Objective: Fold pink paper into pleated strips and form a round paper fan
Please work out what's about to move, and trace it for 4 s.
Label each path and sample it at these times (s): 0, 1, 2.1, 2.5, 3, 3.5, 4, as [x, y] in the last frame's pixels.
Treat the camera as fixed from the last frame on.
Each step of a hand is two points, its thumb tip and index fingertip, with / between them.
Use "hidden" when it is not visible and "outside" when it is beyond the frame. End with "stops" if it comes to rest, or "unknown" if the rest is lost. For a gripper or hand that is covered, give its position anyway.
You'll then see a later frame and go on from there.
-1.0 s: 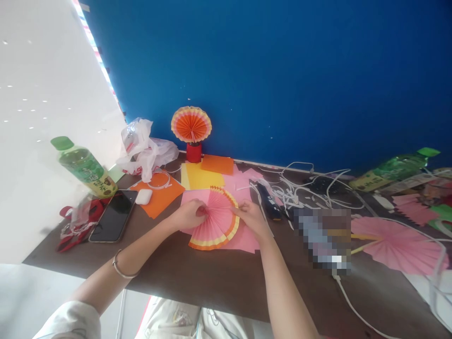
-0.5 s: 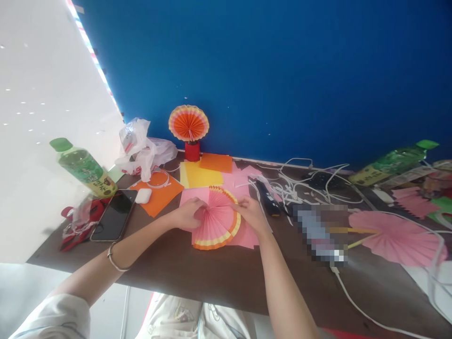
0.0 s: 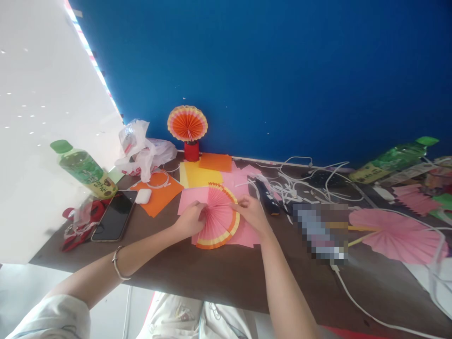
left hand: [202, 217]/[210, 210] [205, 186]/[200, 179] [203, 204]/[204, 198] [196, 206]/[208, 208] [207, 210]/[209, 210] [207, 210]/[211, 207] [206, 241]/[207, 225]
right hand: [229, 203]/[237, 206] [233, 202]/[239, 202] [230, 200]/[238, 204] [226, 204]/[233, 207] [229, 207]/[232, 204] [222, 208]/[218, 209] [221, 208]/[216, 211]

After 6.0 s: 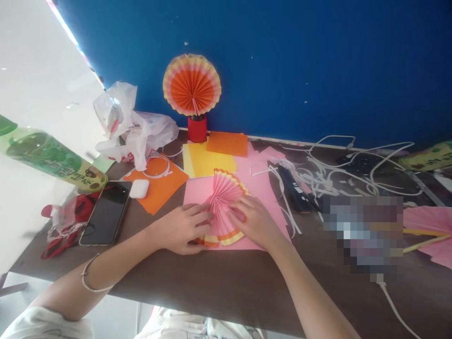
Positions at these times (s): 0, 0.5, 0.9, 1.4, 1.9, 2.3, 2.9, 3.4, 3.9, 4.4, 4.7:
left hand: [205, 245]/[209, 231] [210, 248]/[211, 227] [202, 240]/[214, 225] [193, 213]/[193, 211] [193, 213]/[196, 214] [197, 213]/[197, 216] [185, 209]/[191, 210] [183, 217]/[187, 219] [180, 195]/[185, 198] [183, 189]/[187, 194] [188, 189]/[189, 193]
right hand: [230, 211]/[227, 211] [227, 212]/[228, 210] [229, 211]/[228, 209] [236, 207]/[228, 208] [239, 206]/[233, 207] [233, 203]/[230, 207] [223, 203]/[211, 200] [222, 203]/[212, 200] [226, 207]/[216, 204] [232, 206]/[221, 201] [230, 211]/[222, 207]

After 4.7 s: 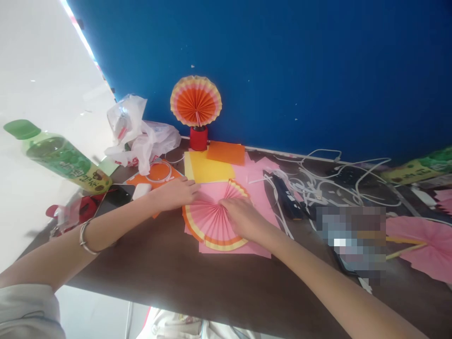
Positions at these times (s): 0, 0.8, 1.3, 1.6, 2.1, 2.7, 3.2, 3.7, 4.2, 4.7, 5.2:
left hand: [188, 194]/[189, 198] [193, 202]/[192, 203] [196, 201]/[196, 204] [200, 207]/[202, 213] [196, 197]/[201, 203] [196, 195]/[198, 202] [198, 188]/[196, 194] [202, 187]/[201, 191] [209, 207]/[203, 207] [203, 206]/[201, 206] [201, 200]/[204, 201]
right hand: [228, 216]/[220, 212] [230, 216]/[220, 215] [231, 218]/[223, 217] [232, 219]/[223, 217] [231, 219]/[216, 209] [229, 216]/[219, 200] [229, 216]/[224, 213] [230, 215]/[224, 214] [229, 215]/[224, 215] [233, 219]/[224, 218] [234, 221]/[222, 214]

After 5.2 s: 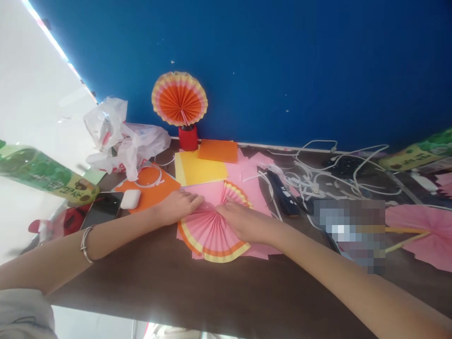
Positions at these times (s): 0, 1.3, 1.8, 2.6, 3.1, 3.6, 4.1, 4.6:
left hand: [193, 203]/[196, 203] [202, 212]/[222, 191] [202, 214]/[217, 202] [201, 211]/[215, 203] [202, 208]/[220, 202] [201, 207]/[222, 200] [204, 211]/[209, 204] [210, 210]/[218, 203]
right hand: [228, 222]/[215, 216] [232, 223]/[224, 225] [229, 223]/[217, 220] [227, 224]/[216, 219] [228, 223]/[215, 218] [228, 225]/[215, 219] [231, 225]/[219, 220] unknown

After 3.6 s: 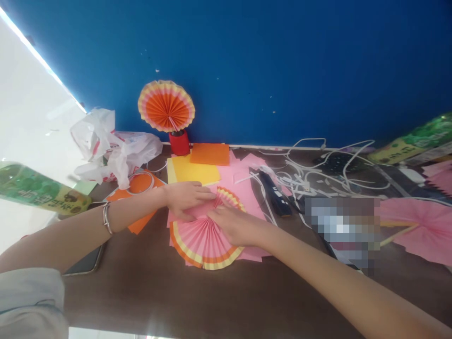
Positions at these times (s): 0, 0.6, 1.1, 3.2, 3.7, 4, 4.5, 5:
left hand: [193, 211]/[214, 203] [196, 216]/[201, 208] [202, 215]/[210, 207] [201, 195]/[199, 197] [194, 202]/[192, 205] [190, 205]/[188, 212] [194, 228]/[194, 218] [194, 222]/[202, 217]

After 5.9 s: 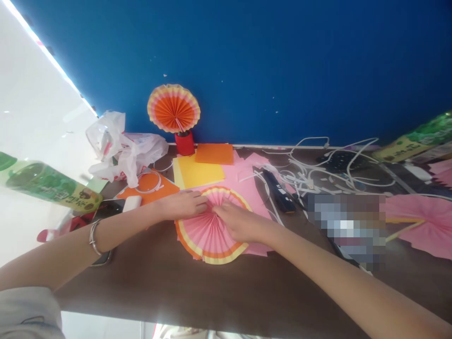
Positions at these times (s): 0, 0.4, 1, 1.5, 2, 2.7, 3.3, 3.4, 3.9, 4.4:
pink pleated paper fan with yellow and orange rim: [213, 221] [215, 221] [217, 219] [220, 218] [217, 222] [216, 223] [216, 224] [217, 222] [223, 212] [220, 208]
left hand: [201, 208]/[199, 210] [202, 206]/[202, 208] [204, 205]/[204, 205] [199, 209]/[204, 208] [196, 213]/[199, 212] [195, 215]/[197, 218] [193, 215]/[197, 219] [193, 214]/[197, 219] [188, 216]/[190, 224] [194, 206]/[203, 202]
right hand: [225, 225]/[213, 216] [225, 221]/[212, 209] [227, 218]/[222, 218] [236, 213]/[229, 215] [231, 220]/[230, 218] [234, 223]/[234, 224] [233, 218]/[230, 220] [234, 217]/[230, 220] [242, 223]/[236, 221] [240, 215]/[235, 217]

